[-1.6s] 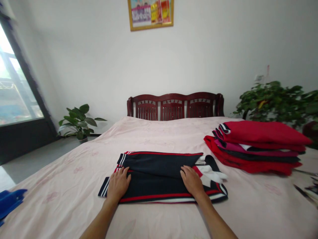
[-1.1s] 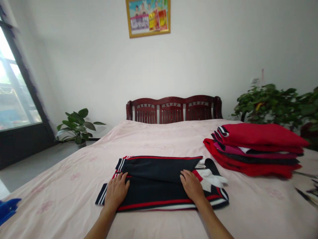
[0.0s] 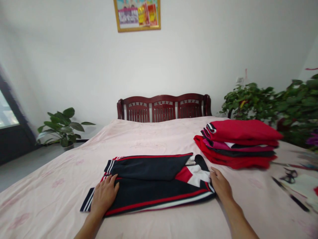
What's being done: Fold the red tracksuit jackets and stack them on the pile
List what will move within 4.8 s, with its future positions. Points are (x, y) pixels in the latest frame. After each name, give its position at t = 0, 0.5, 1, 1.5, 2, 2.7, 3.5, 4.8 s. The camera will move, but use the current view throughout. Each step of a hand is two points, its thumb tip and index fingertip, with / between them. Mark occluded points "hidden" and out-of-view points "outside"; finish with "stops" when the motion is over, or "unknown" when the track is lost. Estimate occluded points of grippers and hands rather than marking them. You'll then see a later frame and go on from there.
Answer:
left hand: (118, 182)/(117, 174) (117, 182)/(117, 174) (117, 182)/(117, 174) (117, 182)/(117, 174) (100, 186)/(96, 183) (91, 181)/(88, 175) (123, 187)/(125, 177) (123, 188)/(126, 178)
right hand: (212, 171)/(210, 168) (213, 174)/(210, 169) (216, 174)/(214, 170) (179, 178)/(178, 181) (169, 181)/(169, 181) (175, 181)/(170, 176) (172, 181)/(169, 177) (169, 171)/(167, 171)

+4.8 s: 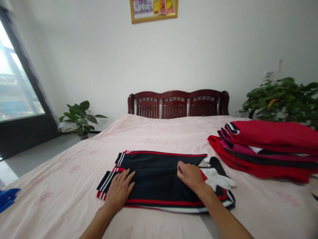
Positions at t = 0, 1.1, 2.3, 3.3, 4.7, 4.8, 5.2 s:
left hand: (133, 182)/(135, 172) (134, 180)/(137, 172) (176, 166)/(177, 166) (180, 176)/(180, 176) (152, 186)/(154, 172) (144, 184)/(145, 171) (117, 172)/(115, 166)
right hand: (180, 170)/(178, 171) (185, 184)/(185, 187) (206, 187)/(209, 196) (203, 196)/(204, 201) (183, 193)/(183, 177) stops

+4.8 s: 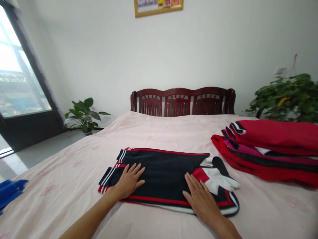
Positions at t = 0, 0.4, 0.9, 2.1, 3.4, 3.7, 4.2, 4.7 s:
left hand: (144, 181)/(146, 168) (119, 168)/(116, 161) (122, 164)/(123, 168) (122, 162)/(122, 164) (122, 161)/(119, 167) (120, 162)/(118, 167) (120, 161)/(118, 168) (119, 161)/(121, 165)
right hand: (183, 191)/(184, 176) (183, 191)/(184, 175) (184, 192)/(184, 176) (194, 180)/(190, 173) (217, 170)/(217, 169) (218, 169)/(221, 170) (220, 171)/(223, 178) (223, 171)/(225, 175)

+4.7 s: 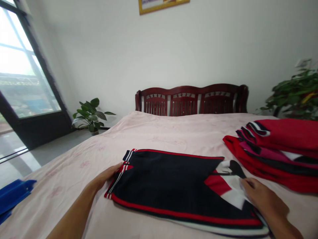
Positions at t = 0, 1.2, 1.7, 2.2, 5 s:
red and navy tracksuit jacket: (176, 187) (187, 188) (198, 187) (198, 190) (181, 188)
left hand: (125, 165)/(127, 169) (163, 166)/(161, 150) (212, 180)/(210, 169) (183, 178)/(188, 175) (169, 167)/(167, 156)

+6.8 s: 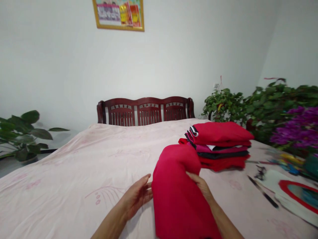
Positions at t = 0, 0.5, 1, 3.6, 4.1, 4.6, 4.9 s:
red and navy tracksuit jacket: hidden hidden hidden (221, 125) (142, 207) (144, 199) (145, 196)
left hand: (151, 179)/(154, 176) (137, 200)/(138, 189) (137, 202)/(140, 191) (95, 217)/(96, 202) (88, 212)/(87, 201) (129, 220)/(130, 194) (152, 220)/(158, 204)

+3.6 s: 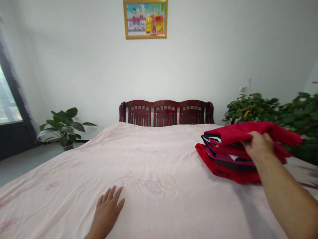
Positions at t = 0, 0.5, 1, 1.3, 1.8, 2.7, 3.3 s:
red and navy tracksuit jacket: (248, 134) (163, 199) (162, 194) (162, 192) (142, 192) (140, 194) (139, 194)
left hand: (121, 199)/(121, 188) (116, 194)/(114, 185) (151, 207)/(151, 186) (170, 213)/(175, 201) (85, 188)/(78, 182) (114, 166)/(112, 161) (158, 194)/(164, 184)
right hand: (245, 128)/(250, 122) (156, 177)/(149, 168) (192, 186)/(195, 176) (192, 185)/(195, 176) stops

